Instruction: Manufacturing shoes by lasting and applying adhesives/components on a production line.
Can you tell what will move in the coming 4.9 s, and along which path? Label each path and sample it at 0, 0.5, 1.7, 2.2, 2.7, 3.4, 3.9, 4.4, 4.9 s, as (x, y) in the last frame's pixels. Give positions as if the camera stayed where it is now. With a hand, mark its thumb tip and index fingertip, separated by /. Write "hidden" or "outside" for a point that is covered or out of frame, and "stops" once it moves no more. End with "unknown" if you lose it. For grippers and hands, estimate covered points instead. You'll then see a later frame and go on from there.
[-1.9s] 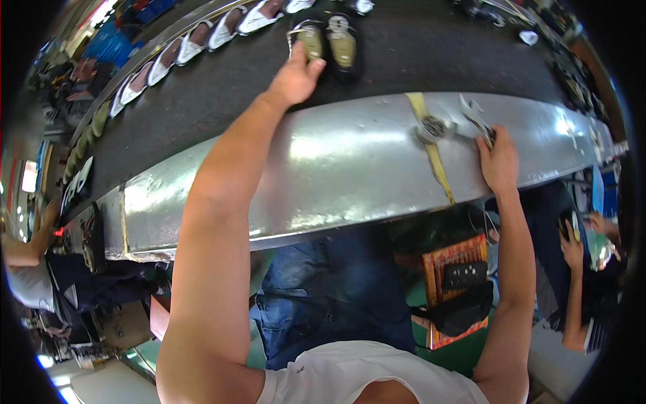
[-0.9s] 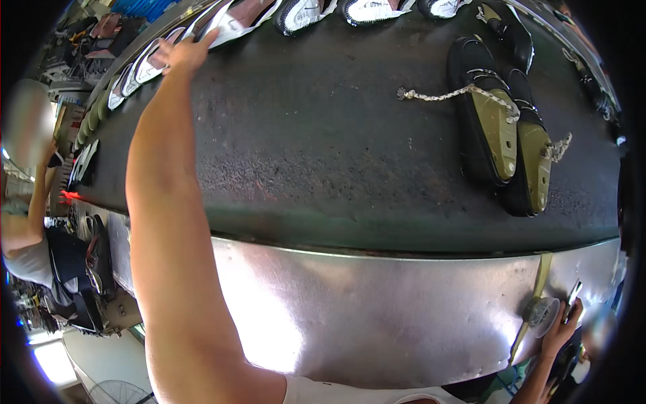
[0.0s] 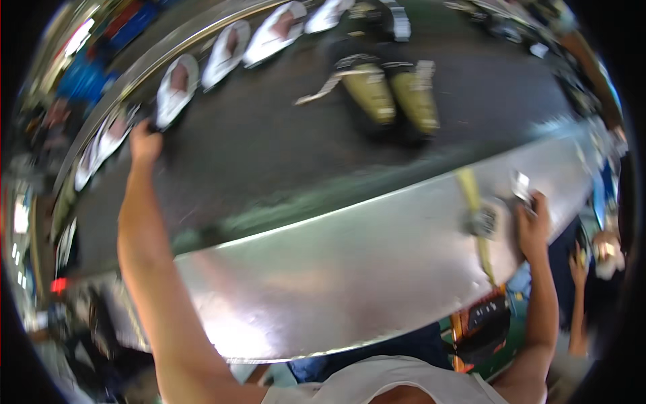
metal lasting pliers: (525, 194) (527, 190) (463, 307) (418, 351) (391, 389) outside (410, 400) outside (392, 363)
black shoe on green last: (178, 91) (178, 91) (210, 353) outside outside outside outside outside (375, 375)
black shoe on green last: (147, 116) (131, 122) (208, 399) stops
left hand: (154, 133)/(150, 120) (148, 126)/(137, 120) (204, 300)/(172, 279) (243, 368)/(199, 329) outside outside/(372, 388) (367, 392)/(381, 378) (363, 382)/(371, 369) (380, 378)/(352, 352)
right hand: (520, 206)/(529, 194) (529, 205)/(535, 194) (458, 322)/(471, 306) (416, 370)/(422, 357) outside/(383, 389) outside (387, 402)/(385, 397) outside/(375, 400) (387, 390)/(390, 362)

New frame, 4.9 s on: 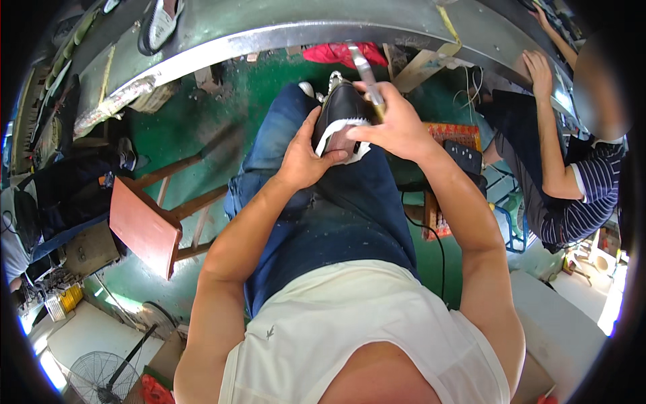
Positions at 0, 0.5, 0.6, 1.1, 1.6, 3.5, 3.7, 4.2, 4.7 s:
metal lasting pliers: (366, 79) (372, 181) (370, 185) (352, 190) (362, 165) (376, 175) (366, 171) (357, 171) (378, 157)
black shoe on green last: (341, 121) (342, 163) (348, 165) (343, 168) (345, 161) (340, 168) stops
left hand: (344, 156)/(318, 111) (329, 178)/(337, 159) (329, 190)/(335, 156) (312, 168)/(319, 160) (324, 168)/(323, 151) (319, 136)/(337, 141) (322, 153)/(331, 144) (330, 154)/(320, 136) (340, 160)/(336, 135)
right hand: (355, 134)/(363, 92) (387, 208)/(381, 193) (389, 210)/(380, 187) (386, 205)/(382, 193) (385, 188)/(381, 165) (390, 205)/(388, 198) (385, 191)/(388, 183) (358, 195)/(360, 196) (385, 170)/(381, 183)

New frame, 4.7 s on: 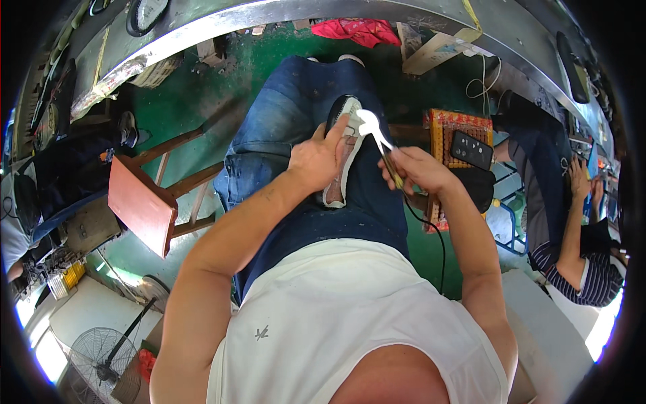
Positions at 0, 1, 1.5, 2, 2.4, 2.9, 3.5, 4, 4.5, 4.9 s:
metal lasting pliers: (381, 144) (362, 188) (357, 163) (389, 124) (376, 137) (383, 132) (380, 135) (355, 141) (344, 124) (372, 134)
black shoe on green last: (341, 151) (341, 153) (343, 151) (321, 143) outside outside outside hidden hidden hidden
black shoe on green last: (147, 14) (147, 14) (147, 14) (147, 14) (167, 24) (195, 39) (229, 60) (321, 137) (319, 136) (338, 189)
left hand: (340, 145)/(337, 118) (346, 152)/(328, 124) (336, 176)/(317, 138) (310, 148)/(315, 131) outside outside (189, 15)/(213, 0) (315, 104)/(312, 78) (313, 104)/(312, 79) (330, 200)/(328, 153)
right hand: (388, 159)/(382, 172) (378, 202)/(384, 194) (370, 175)/(377, 181) (393, 132)/(380, 145) (383, 144)/(374, 158) (392, 138)/(380, 155) (384, 143)/(377, 154) (359, 176)/(353, 168) (353, 149)/(353, 138) (352, 169)/(353, 150)

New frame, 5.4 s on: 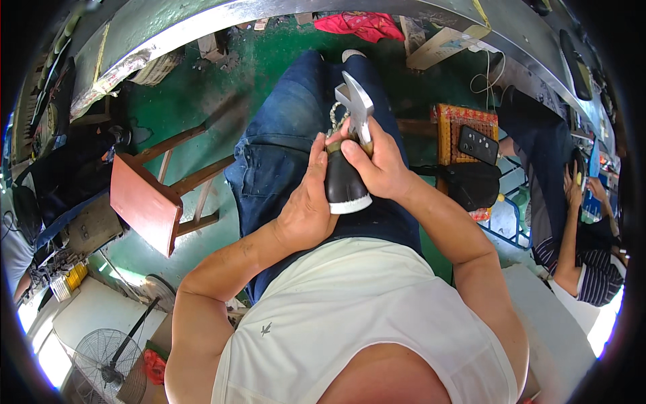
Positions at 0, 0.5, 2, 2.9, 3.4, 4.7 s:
metal lasting pliers: (357, 109) (327, 109) (362, 161) (388, 138) (363, 119) (379, 142)
black shoe on green last: (345, 177) (337, 149) (356, 145) (354, 140) (349, 138) (351, 145)
left hand: (338, 192)/(322, 148) (334, 173)/(318, 124) (331, 144)/(343, 138) (347, 148)/(351, 120) (336, 156)/(321, 136) (335, 122)/(343, 120)
right hand: (344, 145)/(345, 134) (344, 175)/(346, 120) (402, 181)/(401, 169) (395, 160)/(404, 162) (375, 148)/(385, 150) (398, 169)/(404, 167)

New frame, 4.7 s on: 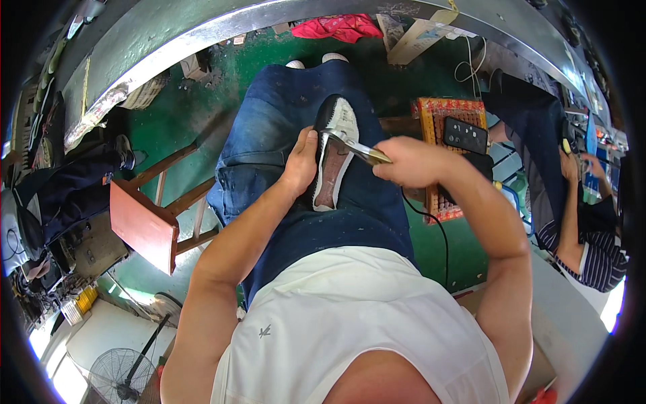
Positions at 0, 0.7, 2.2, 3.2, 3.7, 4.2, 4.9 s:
metal lasting pliers: (355, 147) (359, 153) (361, 170) (378, 146) (373, 148) (369, 143) (377, 105)
black shoe on green last: (334, 151) (333, 149) (336, 149) (317, 140) (264, 13) outside outside
left hand: (312, 131)/(322, 128) (330, 119)/(324, 119) (335, 161)/(309, 127) (311, 159)/(299, 129) (217, 13)/outside outside outside
right hand: (377, 173)/(384, 170) (360, 163)/(359, 172) (378, 175)/(387, 183) (381, 151)/(376, 163) (376, 152)/(374, 166) (377, 146)/(373, 162) (384, 108)/(379, 128)

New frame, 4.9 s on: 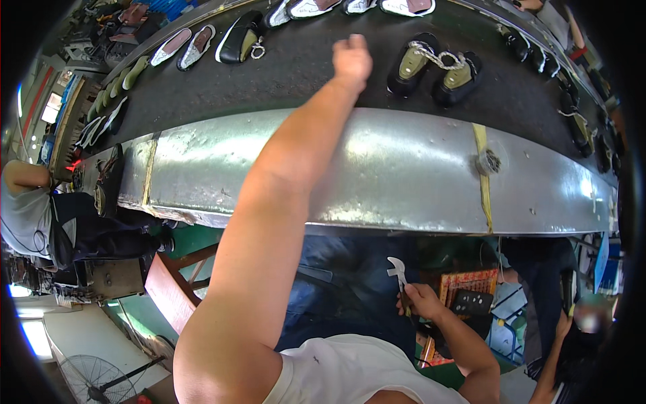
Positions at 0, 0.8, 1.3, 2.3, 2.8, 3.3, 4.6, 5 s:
metal lasting pliers: (401, 280) (407, 279) (393, 278) (371, 324) (362, 300) (376, 331) (348, 308) (382, 281)
black shoe on green last: (239, 38) (241, 39) (296, 243) (348, 314) (344, 308) (344, 306) (353, 312) (360, 291)
left hand: (355, 36)/(343, 42) (230, 35)/(227, 44) (211, 219)/(227, 192) (346, 299)/(350, 275) (340, 287)/(344, 267) (340, 310)/(321, 272) (331, 311)/(338, 289) (358, 315)/(339, 277)
right hand: (406, 285)/(398, 299) (408, 262)/(401, 276) (407, 282)/(381, 297) (366, 340)/(362, 335) (365, 315)/(372, 309) (374, 345)/(376, 334) (355, 339)/(360, 311) (355, 317)/(377, 282)

